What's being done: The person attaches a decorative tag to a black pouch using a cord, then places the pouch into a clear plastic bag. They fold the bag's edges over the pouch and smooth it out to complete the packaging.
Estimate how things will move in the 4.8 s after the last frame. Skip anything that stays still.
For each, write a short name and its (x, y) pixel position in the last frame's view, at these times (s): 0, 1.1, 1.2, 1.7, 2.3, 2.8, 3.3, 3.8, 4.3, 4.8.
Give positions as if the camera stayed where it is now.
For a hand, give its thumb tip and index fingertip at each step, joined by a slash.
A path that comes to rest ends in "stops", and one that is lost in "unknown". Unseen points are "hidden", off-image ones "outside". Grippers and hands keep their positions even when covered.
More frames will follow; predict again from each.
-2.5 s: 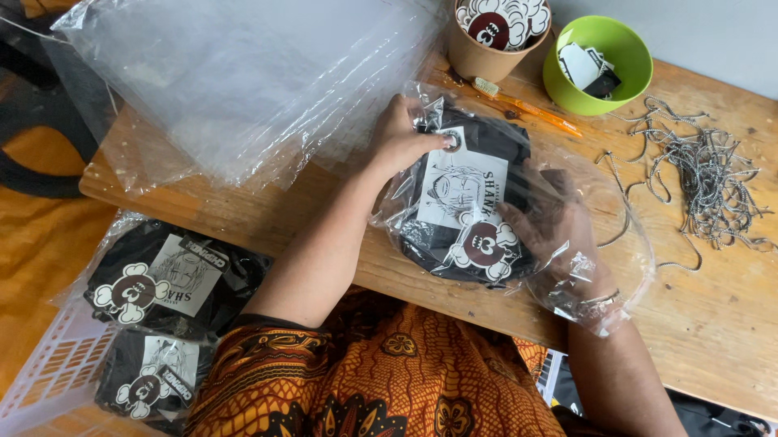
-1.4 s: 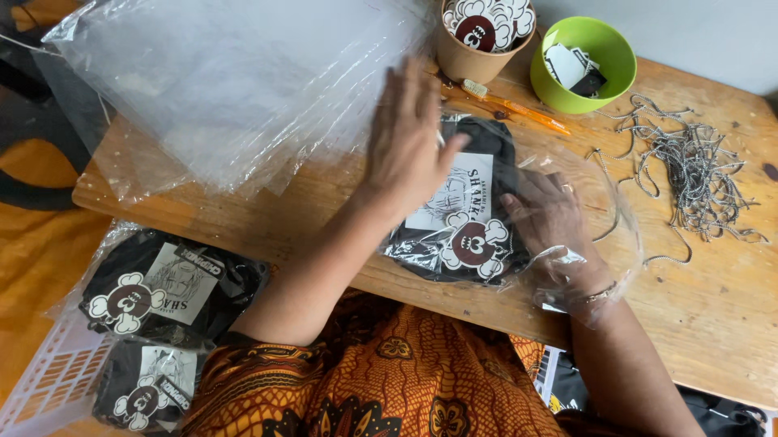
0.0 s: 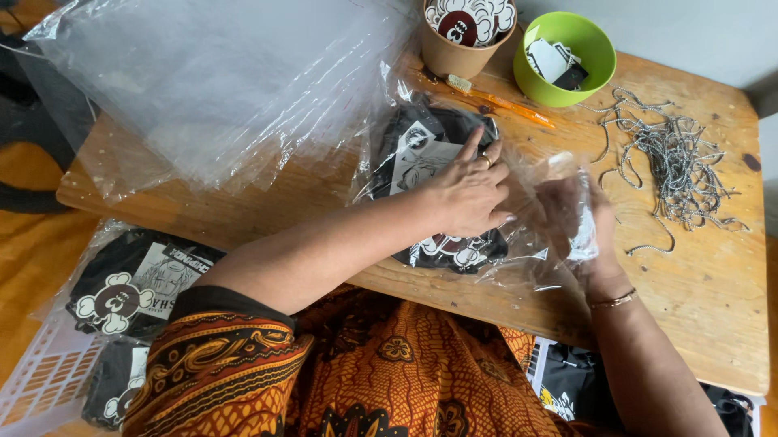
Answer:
black pouch with white printed label and skull tag: (438, 182) (415, 190) (417, 189) (418, 191) (424, 191) (428, 184) (437, 178) (440, 176) (440, 184) (444, 193)
clear plastic bag: (472, 194) (473, 198) (476, 195) (488, 193) (492, 188) (494, 185) (503, 180) (505, 180) stops
left hand: (511, 217)/(496, 194) (526, 239)/(509, 214) (533, 254)/(513, 209) (536, 225)/(526, 190) (496, 200)/(505, 159) (493, 195)/(501, 155) (497, 154)/(506, 122) (504, 113)/(493, 106) (486, 119)/(489, 96) (491, 109)/(476, 104)
right hand: (537, 188)/(538, 184) (607, 205)/(558, 183) (557, 204)/(552, 201) (705, 191)/(612, 165) (613, 240)/(585, 194) (672, 216)/(674, 219) (463, 245)/(495, 195) (467, 225)/(490, 178) (554, 219)/(552, 239) (505, 249)/(504, 268)

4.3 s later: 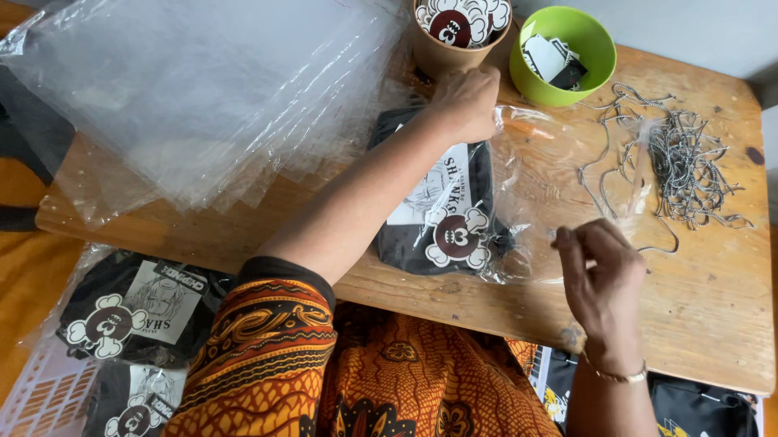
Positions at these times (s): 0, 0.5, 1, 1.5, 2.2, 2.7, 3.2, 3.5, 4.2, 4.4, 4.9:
black pouch with white printed label and skull tag: (438, 189) (443, 202) (477, 209) (488, 190) (488, 191) (493, 198) (482, 195) (497, 194) (497, 196) (496, 197) (487, 192)
clear plastic bag: (504, 192) (507, 193) (518, 149) (513, 126) (510, 126) (515, 131) (499, 132) (506, 134) (508, 135) (509, 137) (502, 135)
left hand: (484, 121)/(487, 98) (489, 111)/(473, 106) (461, 102)/(464, 107) (445, 97)/(453, 92) (454, 99)/(457, 88) (443, 80)/(461, 93) (437, 81)/(447, 95) (440, 101)/(439, 97) (452, 126)/(444, 113) (454, 120)/(447, 109) (451, 108)/(445, 101)
right hand: (558, 230)/(556, 251) (508, 261)/(507, 279) (592, 189)/(599, 172) (631, 98)/(608, 87) (633, 102)/(615, 118) (661, 89)/(641, 108) (592, 115)/(575, 127) (612, 108)/(610, 123) (626, 103)/(627, 125) (638, 98)/(628, 121) (591, 123)/(590, 133)

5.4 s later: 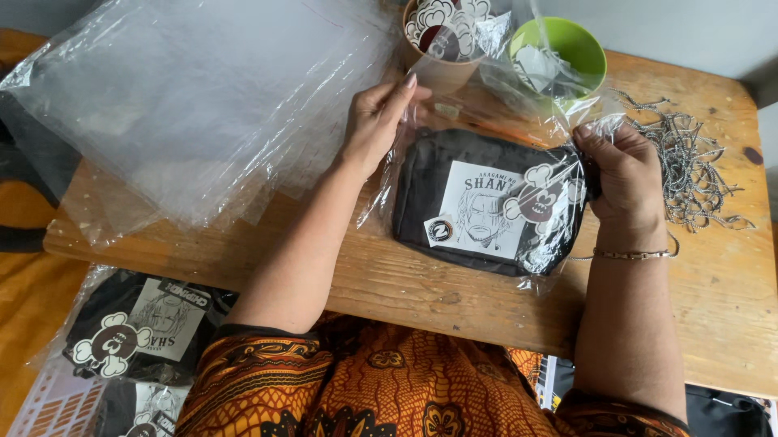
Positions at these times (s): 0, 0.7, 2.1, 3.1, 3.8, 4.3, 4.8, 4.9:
black pouch with white printed label and skull tag: (489, 203) (490, 201) (483, 183) (486, 195) (478, 206) (477, 200) (496, 148) (503, 125)
clear plastic bag: (496, 148) (500, 149) (495, 132) (499, 141) (491, 151) (495, 145) (508, 102) (511, 84)
left hand: (411, 85)/(425, 95) (434, 107)/(434, 116) (414, 87)/(423, 86) (430, 98)/(426, 106) (433, 94)/(421, 117) (425, 90)/(421, 101) (409, 37)/(418, 48) (407, 18)/(415, 31)
right hand: (582, 132)/(583, 132) (606, 119)/(595, 125) (608, 121)/(601, 138) (622, 116)/(620, 138) (605, 134)/(627, 110) (644, 113)/(609, 119) (643, 91)/(637, 100) (660, 71)/(657, 81)

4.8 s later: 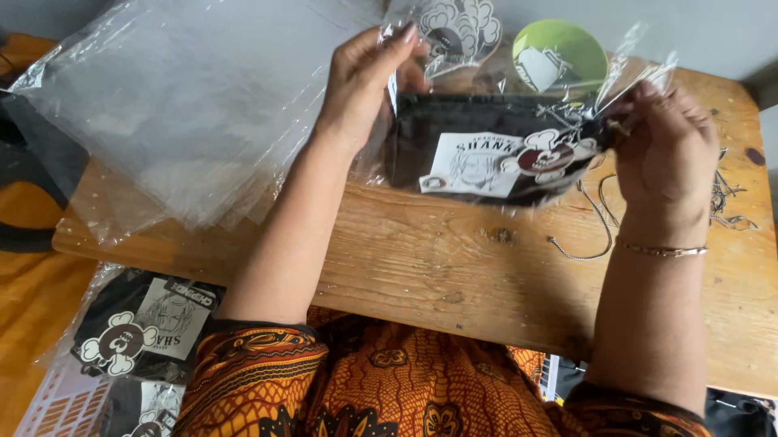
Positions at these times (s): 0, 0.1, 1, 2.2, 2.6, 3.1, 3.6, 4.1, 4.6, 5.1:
black pouch with white printed label and skull tag: (496, 148) (503, 126) (478, 157) (459, 164) (460, 163) (459, 162) (461, 162) (462, 160) (460, 157) (439, 162)
clear plastic bag: (508, 103) (511, 86) (511, 113) (483, 142) (479, 137) (479, 139) (482, 142) (484, 127) (477, 115) (443, 139)
left hand: (410, 40)/(420, 51) (408, 21)/(417, 34) (364, 87)/(384, 92) (381, 125)/(386, 122) (387, 131)/(394, 130) (392, 126)/(400, 123) (399, 145)/(398, 146) (391, 138)/(392, 143) (370, 118)/(375, 122) (370, 123)/(368, 122)
right hand: (641, 92)/(635, 101) (658, 73)/(654, 82) (631, 162)/(637, 153) (585, 235)/(566, 178) (589, 196)/(583, 180) (630, 128)/(624, 138) (675, 181)/(667, 111) (542, 222)/(545, 208) (548, 205)/(550, 185) (544, 257)/(527, 215)

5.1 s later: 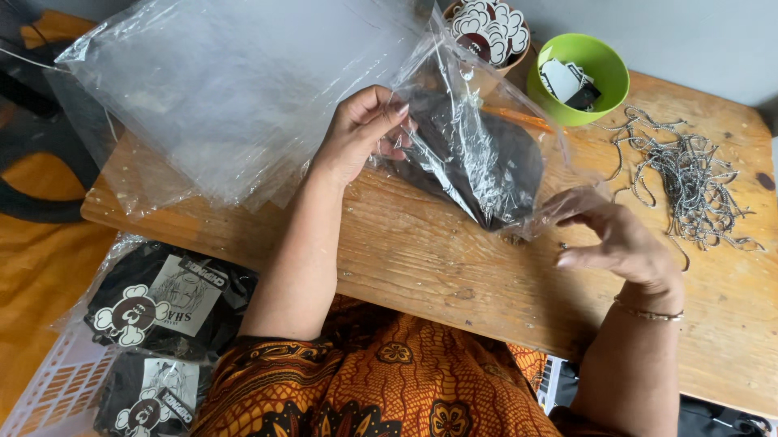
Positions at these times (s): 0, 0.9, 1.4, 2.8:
black pouch with white printed label and skull tag: (468, 158) (512, 150) (508, 153) (478, 175)
clear plastic bag: (474, 136) (545, 95) (551, 95) (487, 160)
left hand: (404, 115)/(403, 114) (424, 159)/(414, 146) (427, 128)/(415, 131) (431, 134)/(410, 152)
right hand: (562, 258)/(546, 218) (647, 172)/(643, 179) (664, 156)/(644, 173) (564, 173)/(561, 177)

